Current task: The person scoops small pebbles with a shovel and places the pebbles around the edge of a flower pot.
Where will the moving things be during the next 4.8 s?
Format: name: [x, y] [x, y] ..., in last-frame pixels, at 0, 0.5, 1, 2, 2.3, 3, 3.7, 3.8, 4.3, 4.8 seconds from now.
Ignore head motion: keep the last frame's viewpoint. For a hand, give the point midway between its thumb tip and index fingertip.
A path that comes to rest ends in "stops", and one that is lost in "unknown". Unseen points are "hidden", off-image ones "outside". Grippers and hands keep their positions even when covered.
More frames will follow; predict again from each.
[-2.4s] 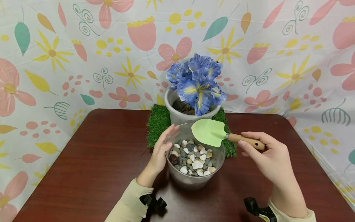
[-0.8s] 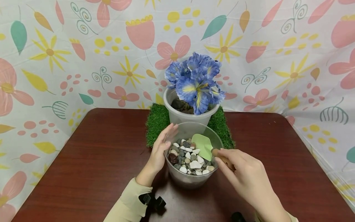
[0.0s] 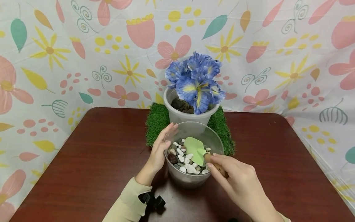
green shovel with wooden handle: [199, 153] [196, 153] [194, 154] [191, 158] [193, 158] [194, 158] [193, 158] [194, 157] [192, 157] [191, 159]

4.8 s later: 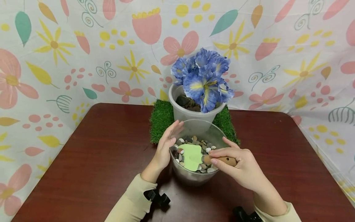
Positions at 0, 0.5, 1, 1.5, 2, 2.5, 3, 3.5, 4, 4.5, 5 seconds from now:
green shovel with wooden handle: [197, 158] [201, 154] [203, 153] [204, 151] [207, 149] [215, 145] [215, 143] [215, 141] [219, 136] [222, 132] [224, 127]
scoop of small pebbles: hidden [180, 153] [181, 151] [181, 150] [182, 147] [189, 140] [189, 138] [192, 134] [198, 129] [202, 123] [207, 119]
right hand: [218, 159] [226, 152] [228, 150] [230, 149] [233, 147] [244, 143] [243, 141] [245, 139] [249, 137] [253, 133] [253, 130]

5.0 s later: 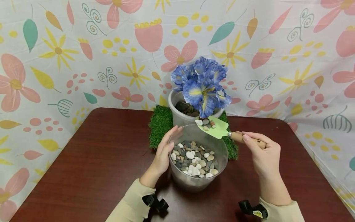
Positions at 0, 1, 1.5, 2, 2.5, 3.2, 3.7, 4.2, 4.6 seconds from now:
green shovel with wooden handle: [222, 131] [223, 130] [224, 128] [226, 124] [227, 122] [227, 117] [227, 115] [228, 112] [229, 111]
scoop of small pebbles: [206, 124] [206, 123] [210, 120] [212, 119] [213, 116] [216, 112] hidden hidden hidden
right hand: [250, 135] [249, 135] [249, 132] [250, 129] [250, 126] [249, 120] [247, 114] [247, 110] [248, 110]

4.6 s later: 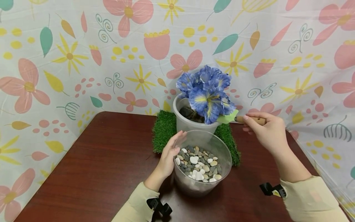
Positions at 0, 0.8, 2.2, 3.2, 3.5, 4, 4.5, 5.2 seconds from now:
green shovel with wooden handle: [232, 117] [230, 115] [232, 123] [227, 129] [224, 132] [217, 139] [213, 148] [207, 152]
right hand: [251, 116] [246, 121] [250, 133] [251, 139] [249, 140] [244, 145] [241, 153] [227, 159]

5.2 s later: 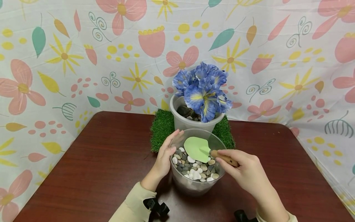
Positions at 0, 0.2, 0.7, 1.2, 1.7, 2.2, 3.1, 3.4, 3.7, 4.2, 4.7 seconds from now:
green shovel with wooden handle: [204, 151] [202, 151] [199, 162] [197, 158] [199, 163] [200, 162] [197, 161] [201, 164] [195, 160] [197, 161] [198, 164]
right hand: [224, 157] [223, 158] [221, 165] [217, 166] [220, 168] [223, 167] [218, 165] [225, 164] [216, 165] [215, 168] [220, 167]

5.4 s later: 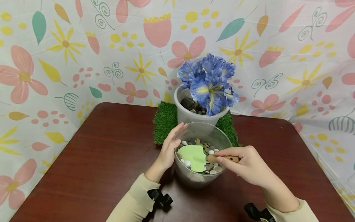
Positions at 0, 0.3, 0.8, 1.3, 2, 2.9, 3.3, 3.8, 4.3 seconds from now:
green shovel with wooden handle: [200, 158] [204, 160] [205, 157] [206, 156] [207, 157] [213, 158] [215, 156] [217, 151] [219, 144]
scoop of small pebbles: [184, 161] [186, 164] [186, 159] [187, 157] [186, 156] [191, 153] [193, 150] [196, 144] [199, 138]
right hand: [224, 158] [230, 158] [233, 154] [235, 150] [236, 158] [245, 157] [246, 156] [249, 152] [252, 147]

